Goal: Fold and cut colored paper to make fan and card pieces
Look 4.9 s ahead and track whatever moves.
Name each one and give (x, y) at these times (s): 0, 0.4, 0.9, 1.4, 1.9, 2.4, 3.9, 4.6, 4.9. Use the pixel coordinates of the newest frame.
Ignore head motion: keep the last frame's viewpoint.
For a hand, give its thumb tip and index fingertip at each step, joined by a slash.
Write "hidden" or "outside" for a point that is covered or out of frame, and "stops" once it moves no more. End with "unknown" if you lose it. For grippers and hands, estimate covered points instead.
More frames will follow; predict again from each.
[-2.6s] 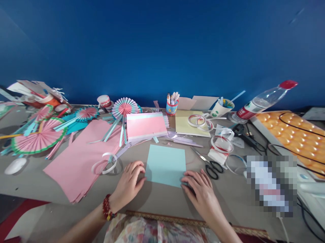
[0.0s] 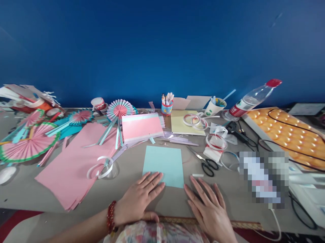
light blue paper sheet: (163, 165) (164, 165) (164, 167) (162, 168) (164, 160) (143, 144) (160, 159) (161, 156) (162, 155)
left hand: (159, 224)/(166, 184) (157, 221)/(162, 183) (142, 203)/(146, 178) (127, 180)/(132, 173) (146, 170)/(151, 169) (127, 153)/(135, 141) (152, 173)/(148, 172) (147, 163)/(147, 166) (147, 161)/(146, 164)
right hand: (194, 200)/(185, 186) (181, 199)/(173, 184) (198, 198)/(192, 186) (170, 187)/(168, 188) (161, 182)/(158, 177) (182, 158)/(179, 149) (168, 170)/(170, 173) (169, 165)/(170, 168) (168, 164)/(170, 166)

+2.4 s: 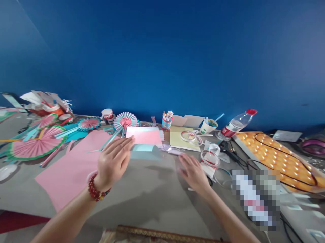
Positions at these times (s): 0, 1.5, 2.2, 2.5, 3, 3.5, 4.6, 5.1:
light blue paper sheet: (145, 151) (158, 171) (159, 168) stops
left hand: (131, 158)/(140, 147) (149, 184)/(145, 183) (145, 174)/(144, 177) stops
right hand: (179, 171)/(175, 162) (165, 182)/(166, 187) (165, 178)/(166, 182) (165, 177)/(166, 180) (165, 177)/(166, 180) (165, 178)/(166, 179) (166, 180)/(166, 180) (166, 180)/(166, 180)

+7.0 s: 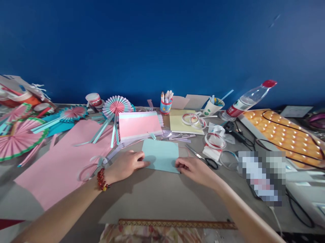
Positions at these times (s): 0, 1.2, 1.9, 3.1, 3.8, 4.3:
left hand: (144, 164)/(148, 162) (143, 163)/(150, 163) (150, 203)/(158, 170) (141, 191)/(144, 166) (141, 156)/(145, 155) (153, 173)/(155, 171)
right hand: (182, 168)/(178, 170) (174, 175)/(163, 169) (173, 179)/(163, 171) (169, 171)/(168, 172) (157, 183)/(150, 174) (165, 179)/(160, 172)

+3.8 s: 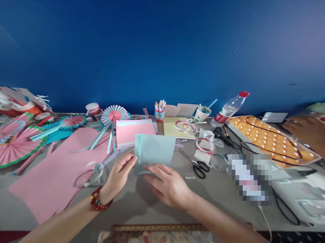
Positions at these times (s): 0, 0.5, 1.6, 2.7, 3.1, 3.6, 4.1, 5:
light blue paper sheet: (154, 153) (153, 162) stops
left hand: (135, 159)/(139, 158) (147, 177)/(150, 176) (140, 169)/(139, 171) stops
right hand: (150, 184)/(144, 176) (158, 181)/(153, 175) (157, 170)/(157, 172) (158, 169)/(157, 170) (157, 169)/(157, 170) (157, 170)/(157, 170) (160, 169)/(160, 170) (162, 169)/(161, 171)

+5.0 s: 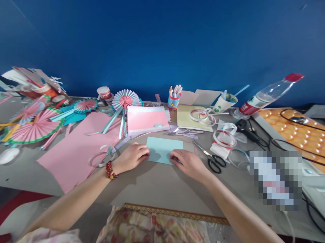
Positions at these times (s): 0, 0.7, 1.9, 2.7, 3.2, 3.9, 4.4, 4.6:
left hand: (150, 155)/(148, 157) (151, 161)/(161, 162) (151, 162)/(161, 162) (147, 175)/(152, 162) (142, 174)/(149, 161) (137, 172)/(146, 160) (154, 173)/(160, 167) (160, 172)/(165, 170)
right hand: (173, 159)/(172, 161) (181, 161)/(179, 162) (177, 167)/(166, 164) (176, 170)/(166, 163) (200, 178)/(185, 168) (173, 166)/(169, 165) (168, 161)/(170, 162) (168, 161)/(170, 164)

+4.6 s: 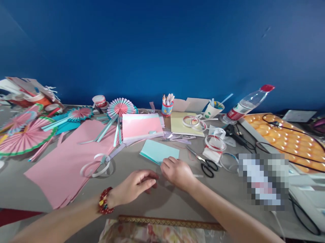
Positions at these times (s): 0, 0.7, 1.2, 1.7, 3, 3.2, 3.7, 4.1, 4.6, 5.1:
light blue paper sheet: (159, 153) (160, 149) (161, 158) (162, 161) stops
left hand: (156, 179)/(161, 177) (149, 160)/(154, 156) (153, 168)/(150, 171) (150, 164)/(150, 166) (148, 164)/(146, 166) (148, 164)/(147, 166) (145, 164)/(148, 168) stops
right hand: (164, 167)/(166, 170) (175, 175)/(170, 168) (169, 171)/(170, 175) (164, 167)/(163, 168) (165, 166)/(164, 168) (165, 166)/(165, 168) (165, 166)/(165, 168) (167, 167)/(165, 168) stops

